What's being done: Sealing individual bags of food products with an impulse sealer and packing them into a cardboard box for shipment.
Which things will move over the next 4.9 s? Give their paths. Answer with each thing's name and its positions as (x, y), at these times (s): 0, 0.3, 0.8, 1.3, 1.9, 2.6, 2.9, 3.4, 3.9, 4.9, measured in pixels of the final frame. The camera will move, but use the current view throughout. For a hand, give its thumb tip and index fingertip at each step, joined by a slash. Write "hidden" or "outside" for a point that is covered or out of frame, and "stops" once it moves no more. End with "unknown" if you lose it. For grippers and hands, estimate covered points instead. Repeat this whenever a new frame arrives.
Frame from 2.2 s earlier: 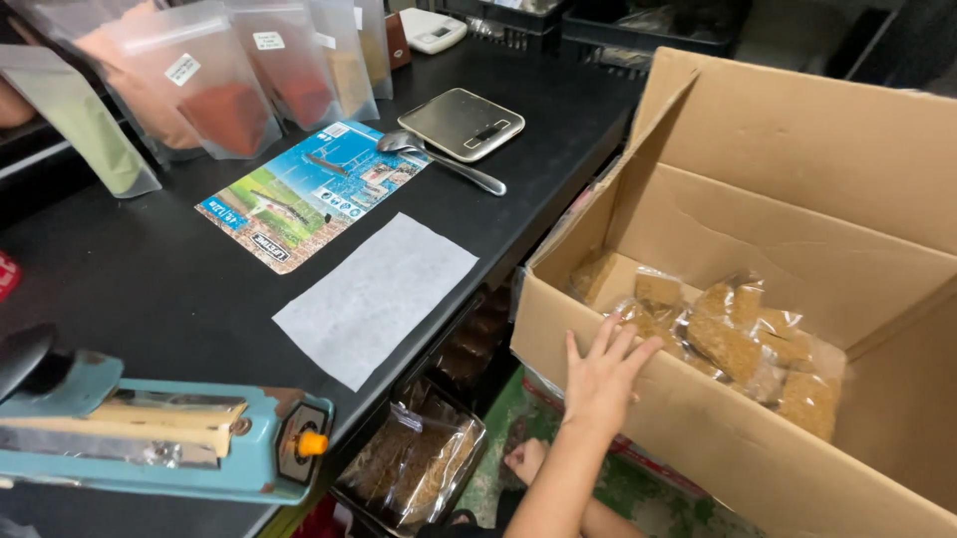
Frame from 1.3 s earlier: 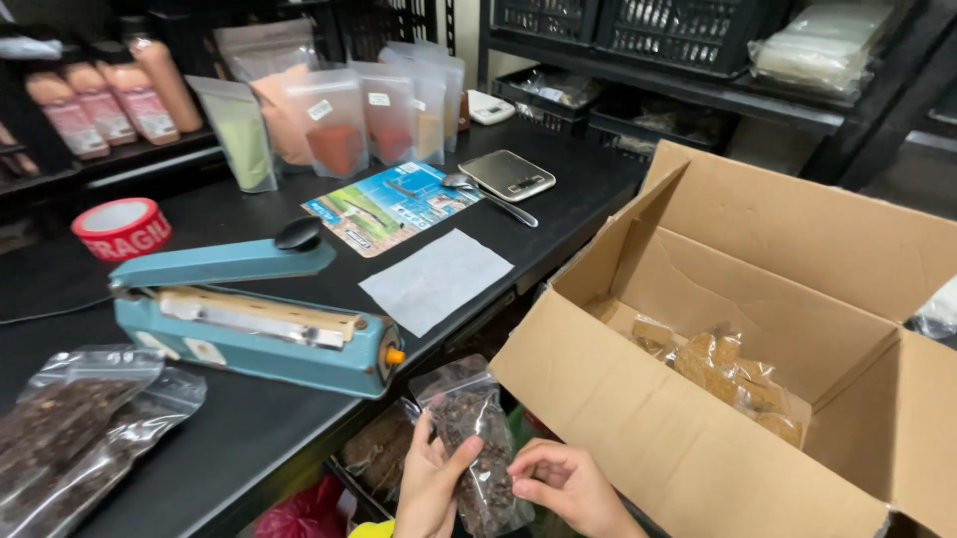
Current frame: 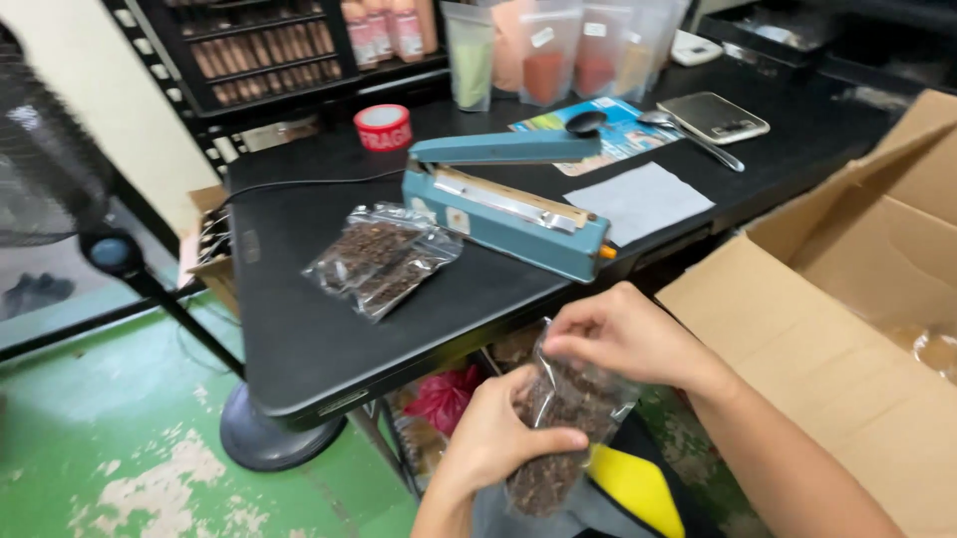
clear bag of dark spice: (562, 424) (553, 304) (495, 226) (486, 245) (486, 244) (486, 248) (485, 244) (484, 232) (494, 225) (347, 273)
pair of clear bags of dark spice: (381, 259) (381, 259) (381, 259) (381, 259) (381, 259) (381, 259) (381, 259) (381, 259) (381, 259) (321, 306)
blue impulse sealer: (505, 212) (505, 212) (505, 212) (512, 213) (512, 213) (511, 214) (510, 216) (510, 220) (510, 218) (486, 211)
left hand: (590, 438)/(574, 386) (536, 346)/(518, 289) (470, 243)/(463, 226) (459, 266)/(452, 247) (457, 260)/(452, 245) (460, 266)/(453, 249) (459, 262)/(452, 245) (481, 273)/(449, 243) (499, 251)/(476, 225) (317, 269)/(302, 253)
right hand: (544, 347)/(544, 351) (545, 229)/(583, 244) (553, 23)/(513, 104) (537, 172)/(513, 162) (540, 178)/(515, 166) (542, 179)/(514, 168) (547, 185)/(516, 170) (559, 191)/(528, 181) (564, 188)/(529, 179) (376, 282)/(392, 228)

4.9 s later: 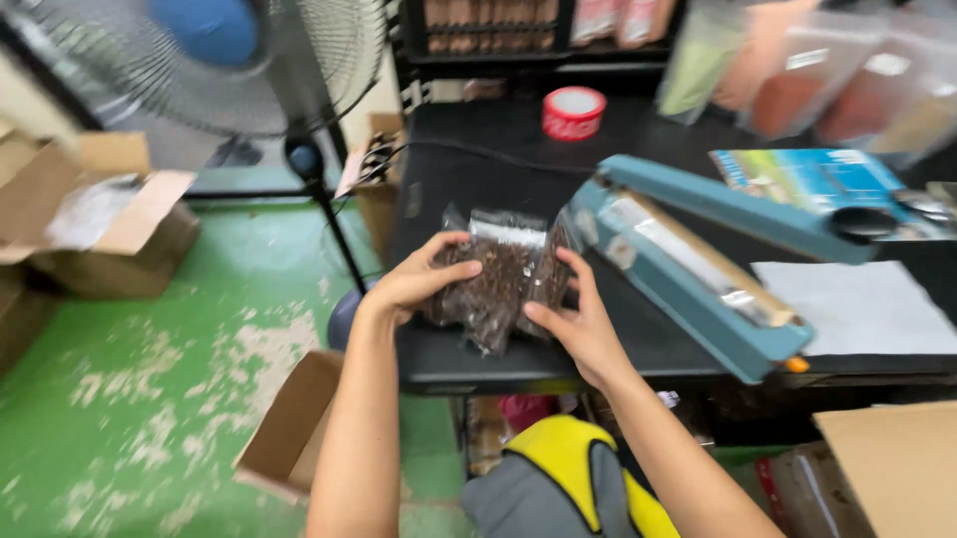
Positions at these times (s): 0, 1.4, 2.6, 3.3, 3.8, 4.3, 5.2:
clear bag of dark spice: (505, 281) (290, 446) hidden hidden hidden hidden hidden
pair of clear bags of dark spice: (467, 296) (282, 462) hidden hidden hidden hidden hidden
large cardboard box: (897, 471) hidden outside outside outside outside outside
left hand: (478, 263)/(466, 236) (332, 408)/(348, 410) outside outside outside outside outside
right hand: (530, 303)/(562, 249) (361, 438)/(353, 412) outside outside outside outside outside

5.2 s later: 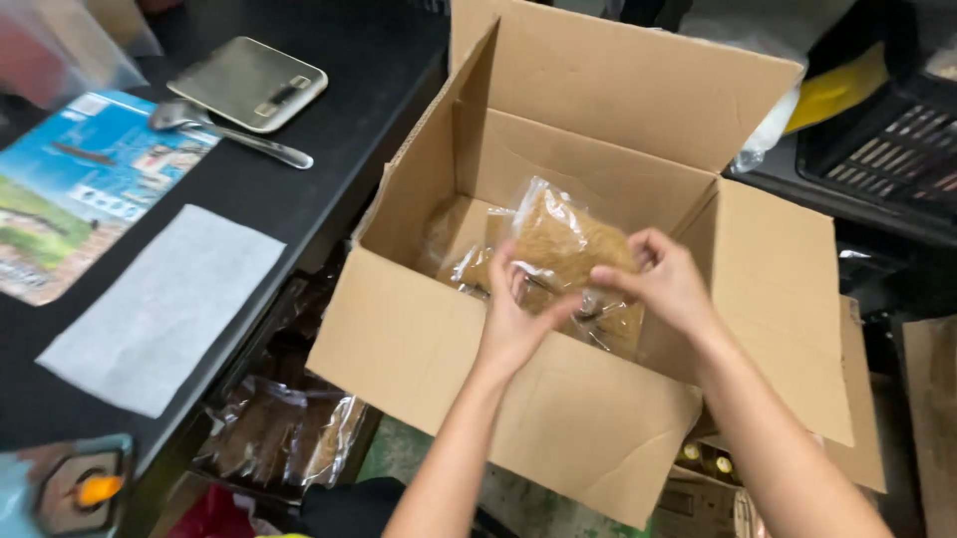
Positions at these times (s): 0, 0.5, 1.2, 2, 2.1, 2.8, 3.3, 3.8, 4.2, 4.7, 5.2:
large cardboard box: (583, 269) (583, 269) (583, 269) (583, 269) (583, 269) (570, 220) (401, 359) stops
clear bag of golden grains: (565, 244) (427, 339) outside outside stops
clear bag of golden grains: hidden hidden hidden hidden hidden (557, 235) (538, 194) outside outside outside outside
left hand: (589, 300)/(512, 232) (425, 361)/(330, 285) outside (249, 477)/(241, 446) (377, 389)/(376, 352) (527, 307)/(522, 306) (512, 272)/(467, 238) outside outside outside outside
right hand: (594, 276)/(621, 257) (482, 387)/(463, 293) outside (254, 457)/(203, 450) (381, 349)/(355, 333) (584, 220)/(605, 237) (536, 233)/(545, 186) outside outside outside outside

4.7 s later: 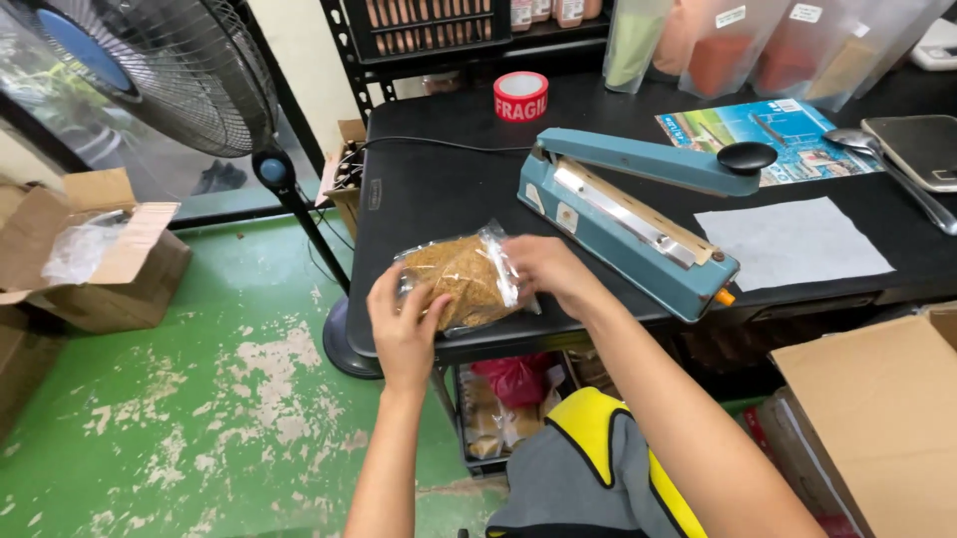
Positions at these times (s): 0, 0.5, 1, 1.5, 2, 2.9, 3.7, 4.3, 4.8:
large cardboard box: (875, 426) (875, 426) (875, 426) (875, 426) (875, 426) (875, 426) (875, 426) outside outside
clear bag of golden grains: (456, 275) (499, 294) (562, 292) (563, 292) (501, 259) (528, 275) (511, 281) hidden hidden
left hand: (448, 294)/(428, 284) (518, 319)/(511, 304) (597, 365)/(572, 313) (576, 349)/(563, 327) (488, 297)/(483, 279) (556, 336)/(504, 277) (651, 336)/(657, 302) outside outside
right hand: (500, 265)/(494, 250) (511, 227)/(512, 204) (559, 257)/(567, 237) (565, 271)/(571, 260) (550, 238)/(550, 232) (528, 259)/(534, 261) (620, 345)/(617, 334) outside outside

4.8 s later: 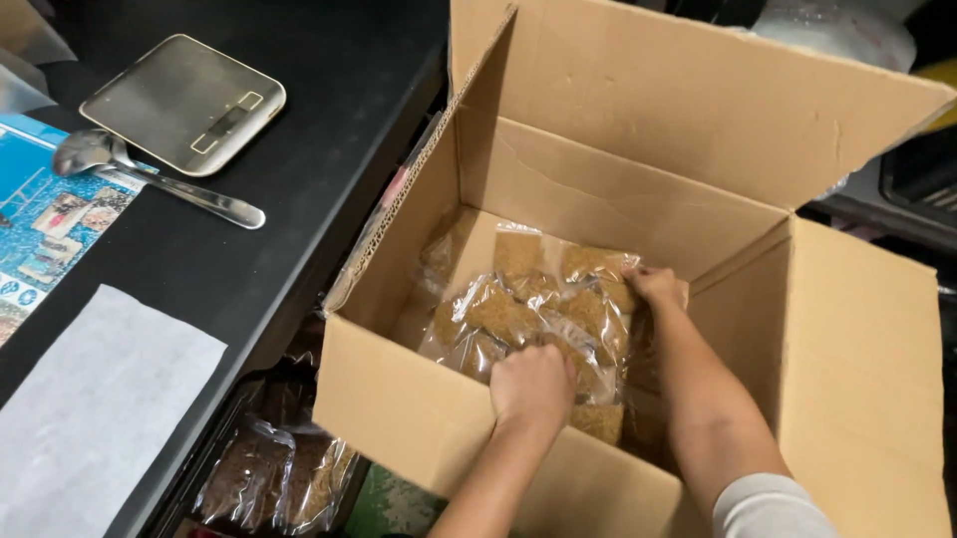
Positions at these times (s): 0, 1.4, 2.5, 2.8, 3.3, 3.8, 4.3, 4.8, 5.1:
large cardboard box: (613, 284) outside (603, 445) (604, 332) (582, 277) outside stops
clear bag of golden grains: (606, 272) outside hidden hidden hidden hidden hidden hidden hidden
clear bag of golden grains: (519, 254) (519, 254) (519, 254) (519, 254) (517, 255) (547, 262) hidden hidden hidden
clear bag of golden grains: hidden hidden hidden hidden hidden (573, 367) outside outside outside
left hand: (569, 367)/(551, 377) outside (520, 361)/(516, 357) (540, 364)/(529, 368) (554, 367)/(529, 383) (541, 355)/(492, 304) unknown
right hand: (624, 266)/(639, 268) outside (541, 330)/(518, 271) (585, 331)/(617, 276) (495, 290)/(509, 261) (566, 327)/(556, 298) outside outside outside

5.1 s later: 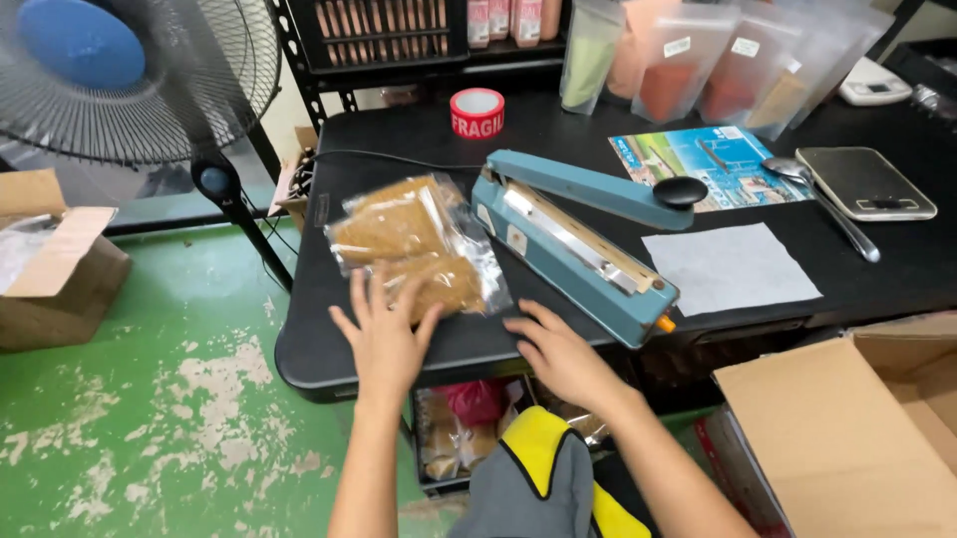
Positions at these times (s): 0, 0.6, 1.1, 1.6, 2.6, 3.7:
large cardboard box: (852, 433) (852, 433) outside outside outside outside
clear bag of golden grains: hidden hidden hidden hidden outside (390, 241)
clear bag of golden grains: hidden hidden hidden hidden outside (463, 302)
left hand: (442, 310)/(425, 280) outside (925, 442)/(917, 436) (936, 453)/(917, 446) outside (433, 301)/(448, 280)
right hand: (525, 346)/(507, 327) outside (942, 451)/outside (820, 469)/(823, 454) outside (442, 370)/(457, 298)

